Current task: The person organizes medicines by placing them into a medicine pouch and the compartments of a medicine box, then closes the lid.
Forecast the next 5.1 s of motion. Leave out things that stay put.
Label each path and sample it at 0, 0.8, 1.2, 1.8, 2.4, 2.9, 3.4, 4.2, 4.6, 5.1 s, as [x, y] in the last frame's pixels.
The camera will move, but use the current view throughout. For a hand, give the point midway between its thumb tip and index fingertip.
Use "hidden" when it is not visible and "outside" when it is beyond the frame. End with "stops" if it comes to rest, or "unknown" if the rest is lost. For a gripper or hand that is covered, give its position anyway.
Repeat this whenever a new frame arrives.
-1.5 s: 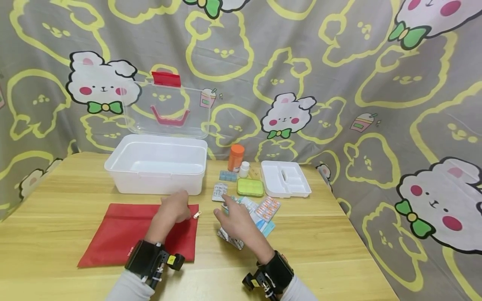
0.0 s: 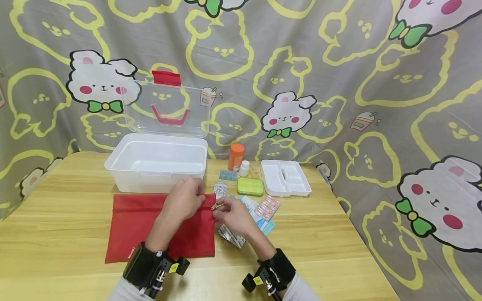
red zippered pouch: [162, 227] [173, 216] [176, 216] [179, 216] [182, 221] [185, 223] [190, 223] [216, 197] [209, 196] [206, 196]
left hand: [202, 199] [217, 190] [223, 197] [217, 198] [217, 207] [220, 208] [215, 209] [164, 190] [155, 189] [153, 190]
right hand: [212, 212] [219, 201] [220, 203] [220, 202] [219, 198] [221, 199] [227, 198] [263, 180] [257, 181] [252, 184]

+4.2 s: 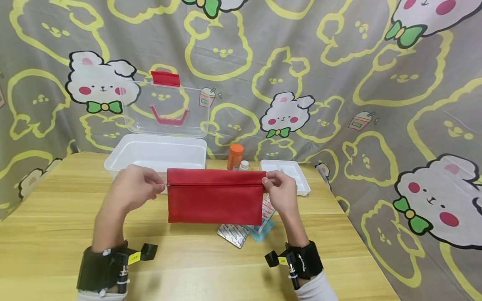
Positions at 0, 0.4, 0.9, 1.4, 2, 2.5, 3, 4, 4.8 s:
red zippered pouch: [215, 196] [209, 195] [206, 196] [206, 196] [204, 197] [201, 199] [200, 201] [197, 209] [200, 210]
left hand: [164, 190] [155, 188] [153, 190] [185, 170] [210, 179] [209, 182] [203, 179] [196, 184] [203, 183]
right hand: [262, 180] [256, 180] [251, 183] [250, 183] [250, 184] [248, 184] [246, 180] [245, 182] [209, 185]

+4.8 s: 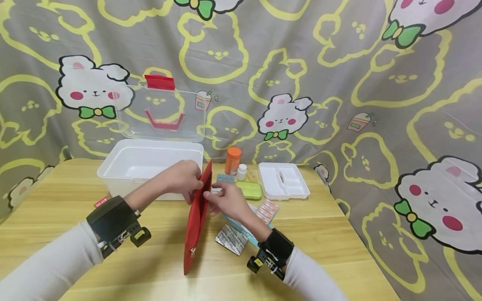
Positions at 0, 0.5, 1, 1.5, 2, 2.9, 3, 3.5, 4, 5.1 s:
blister pack of green-white capsules: [233, 213] [233, 213] [233, 213] [233, 213] [233, 210] [232, 208] [233, 208] [233, 207] [236, 203] [225, 174]
right hand: [206, 191] [211, 191] [211, 190] [230, 195] [238, 216] [236, 210] [236, 209] [238, 206] [241, 196] [227, 163]

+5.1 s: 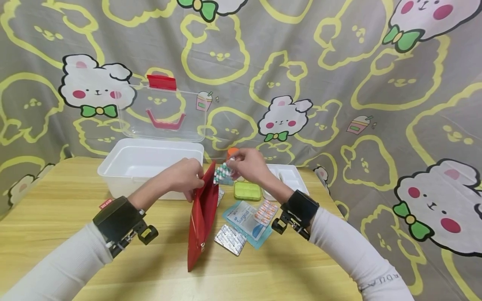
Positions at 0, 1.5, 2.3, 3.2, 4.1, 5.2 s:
blister pack of green-white capsules: [225, 174] [212, 190] stops
right hand: [227, 163] [217, 181] [218, 181] [234, 177] [271, 200] [268, 214]

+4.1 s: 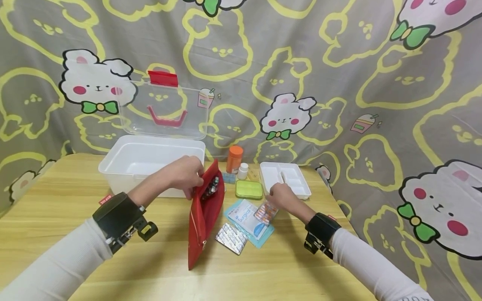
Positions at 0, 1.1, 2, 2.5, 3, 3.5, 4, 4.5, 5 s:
blister pack of orange pills: [266, 212] [265, 213] [263, 213] [258, 210] [254, 206] [254, 203] [253, 197] [251, 182] [244, 175]
right hand: [273, 199] [270, 213] [271, 211] [269, 203] [264, 198] [263, 193] [263, 189] [259, 175] [253, 166]

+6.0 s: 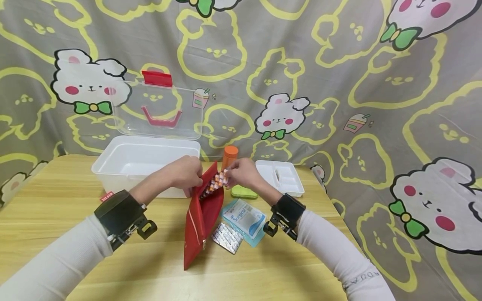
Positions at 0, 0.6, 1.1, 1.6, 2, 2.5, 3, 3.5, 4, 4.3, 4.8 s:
blister pack of orange pills: [215, 183] [211, 187] stops
right hand: [225, 175] [218, 182] [213, 181] [214, 180] [222, 175] [225, 198] [222, 219] [220, 227] [221, 228] [221, 227] [224, 224]

